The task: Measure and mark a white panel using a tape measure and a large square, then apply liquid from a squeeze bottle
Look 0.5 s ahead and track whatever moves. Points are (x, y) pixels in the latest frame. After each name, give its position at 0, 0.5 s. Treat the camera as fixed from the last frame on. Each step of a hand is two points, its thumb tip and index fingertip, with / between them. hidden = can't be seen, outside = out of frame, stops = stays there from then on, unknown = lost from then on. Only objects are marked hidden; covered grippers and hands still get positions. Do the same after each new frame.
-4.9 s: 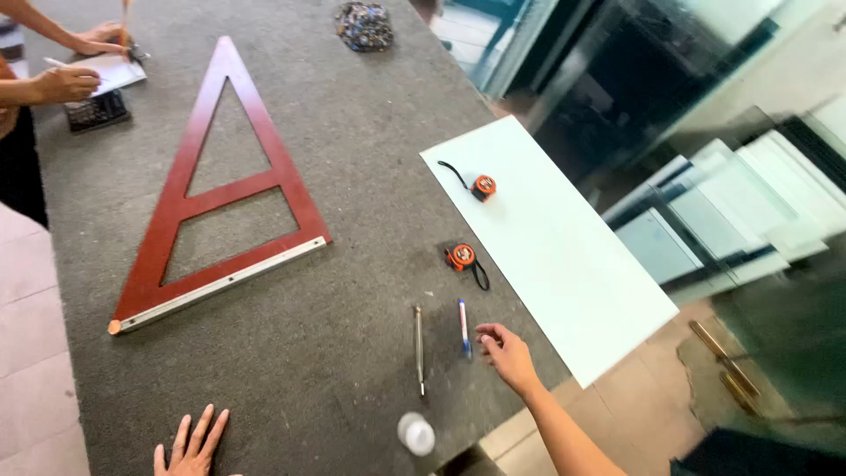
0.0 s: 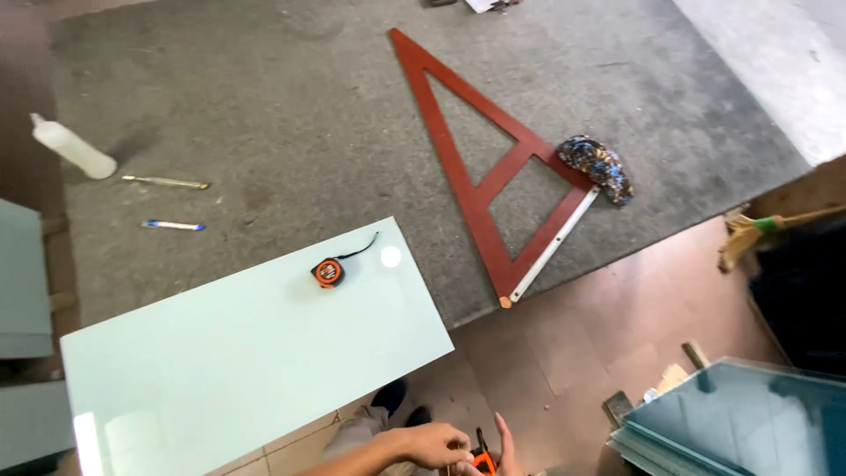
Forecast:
left hand: (471, 459)/(458, 459) (396, 354)/(391, 363)
right hand: (455, 463)/(490, 407) (462, 446)/(469, 422)

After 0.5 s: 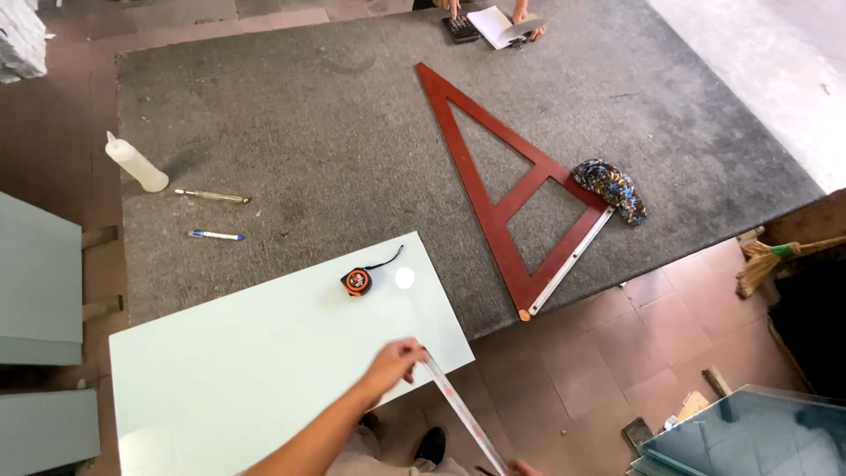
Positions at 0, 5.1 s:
large red triangular square: (518, 194) (143, 434)
right hand: (486, 453)/(492, 430) (302, 437)/(304, 449)

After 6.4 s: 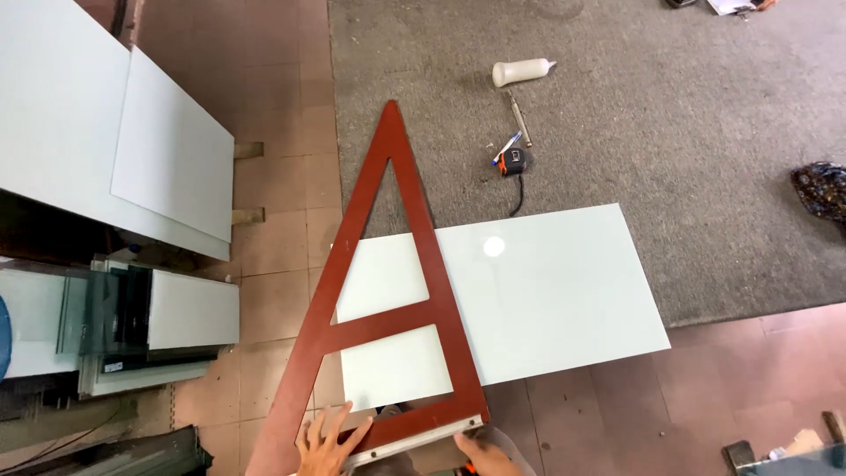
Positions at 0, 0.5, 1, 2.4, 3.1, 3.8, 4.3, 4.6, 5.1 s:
large red triangular square: (383, 324) (369, 302) (372, 292) (376, 284) (374, 290) stops
orange and black tape measure: (468, 469) (468, 469) (468, 469) (509, 314) stops
left hand: (385, 469)/(371, 416) (356, 437)/(391, 383) (378, 411)/(411, 371) (438, 406)/(435, 336) (430, 399)/(453, 340) stops
right hand: (452, 425)/(467, 445) (444, 389)/(426, 413) (439, 382)/(415, 406) (496, 313)/(502, 319) stops

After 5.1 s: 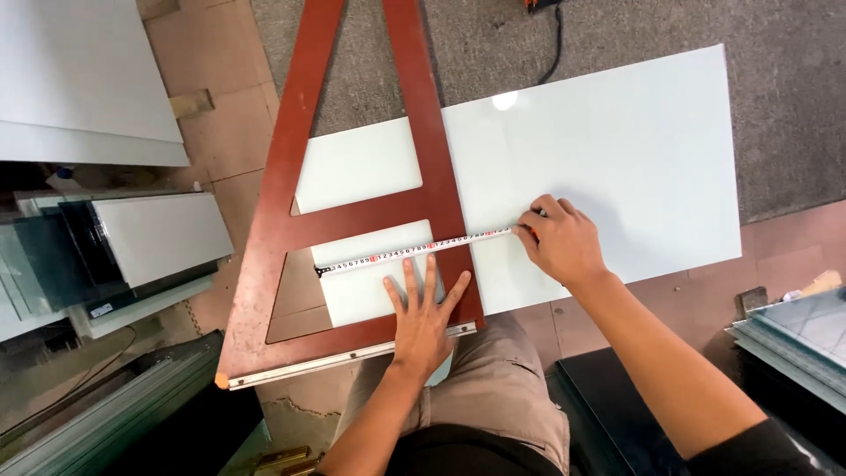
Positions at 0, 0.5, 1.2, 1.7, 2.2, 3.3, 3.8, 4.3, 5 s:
large red triangular square: (362, 217) (361, 216) (362, 217) (361, 216) (363, 217) (361, 213) (356, 213) (355, 173) (370, 135)
orange and black tape measure: (535, 223) (537, 224) (536, 223) (536, 224) (539, 216) (524, 156) (583, 180) (649, 25) (664, 7)
left hand: (449, 331)/(468, 273) (450, 333)/(469, 272) (451, 331)/(470, 273) (449, 331)/(468, 273) (447, 334)/(470, 273) (440, 330)/(468, 270) (454, 246)/(441, 190) (430, 171)/(421, 111) (427, 189)/(419, 132)
right hand: (524, 230)/(526, 228) (527, 227)/(529, 229) (528, 227)/(529, 229) (528, 226)/(529, 229) (525, 219)/(528, 220) (509, 157)/(515, 158) (562, 171)/(561, 174) (627, 9)/outside outside

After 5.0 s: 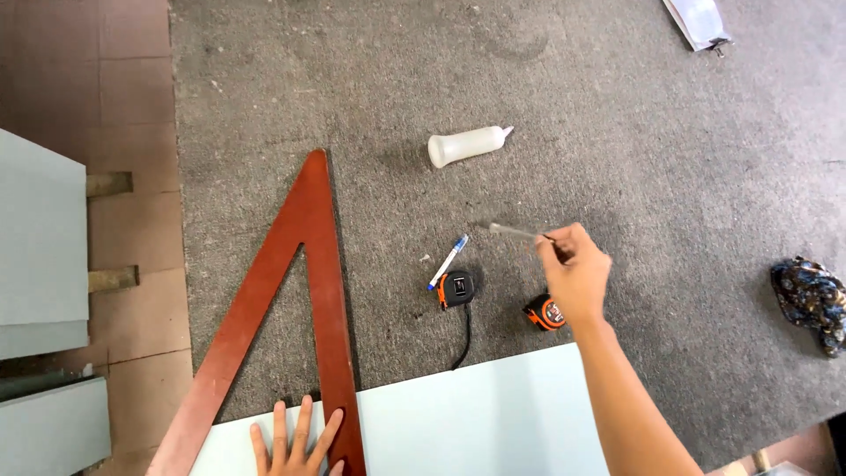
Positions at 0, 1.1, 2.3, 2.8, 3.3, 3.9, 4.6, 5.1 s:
large red triangular square: (284, 423) outside outside (259, 461) (263, 436) (293, 170) stops
white glass panel: (430, 443) (430, 443) (430, 443) (430, 443) (430, 443) outside outside outside
metal glass cutter: (526, 235) (380, 453) hidden (637, 407) (655, 384) stops
right hand: (542, 239)/(547, 249) (366, 433)/(365, 437) unknown

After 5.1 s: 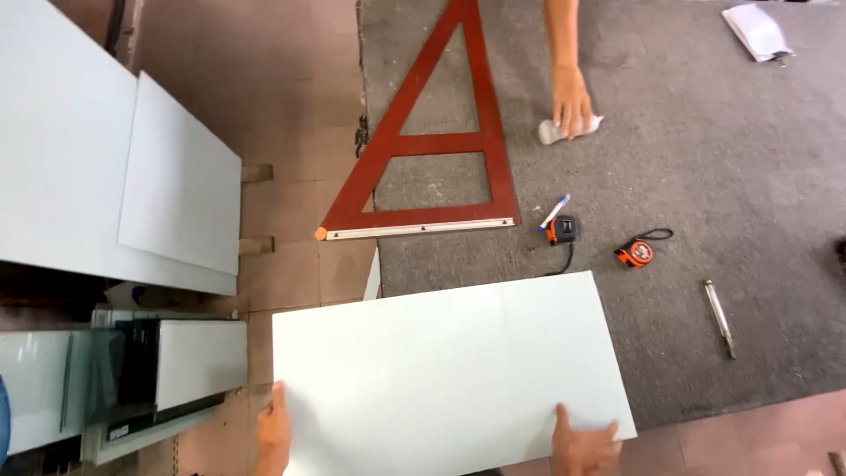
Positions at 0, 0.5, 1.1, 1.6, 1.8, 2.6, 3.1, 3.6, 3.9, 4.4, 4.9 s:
large red triangular square: (438, 143) (438, 143) (438, 143) (438, 143) (438, 143) (438, 143) (438, 143) (438, 143) (438, 143) (440, 154) (438, 376)
white glass panel: (447, 383) (456, 382) (493, 329) (560, 426) (567, 406) (542, 380) (538, 377) (549, 371) stops
left hand: (277, 381)/(291, 410) (331, 412)/(285, 367) (386, 317)/(357, 314) (444, 362)/(420, 355) (478, 342)/(457, 343) (438, 364)/(435, 343) (383, 358)/(350, 351) (386, 361)/(357, 358) (422, 301)/(393, 283) (444, 259)/(446, 225) outside/(459, 464)
right hand: (557, 407)/(607, 424) (554, 435)/(549, 469) (555, 293)/(583, 278) (594, 335)/(628, 329) (594, 323)/(625, 325) (576, 373)/(592, 331) (585, 376)/(593, 333) (602, 359)/(606, 320) (605, 358)/(609, 318) (602, 357)/(605, 317) outside

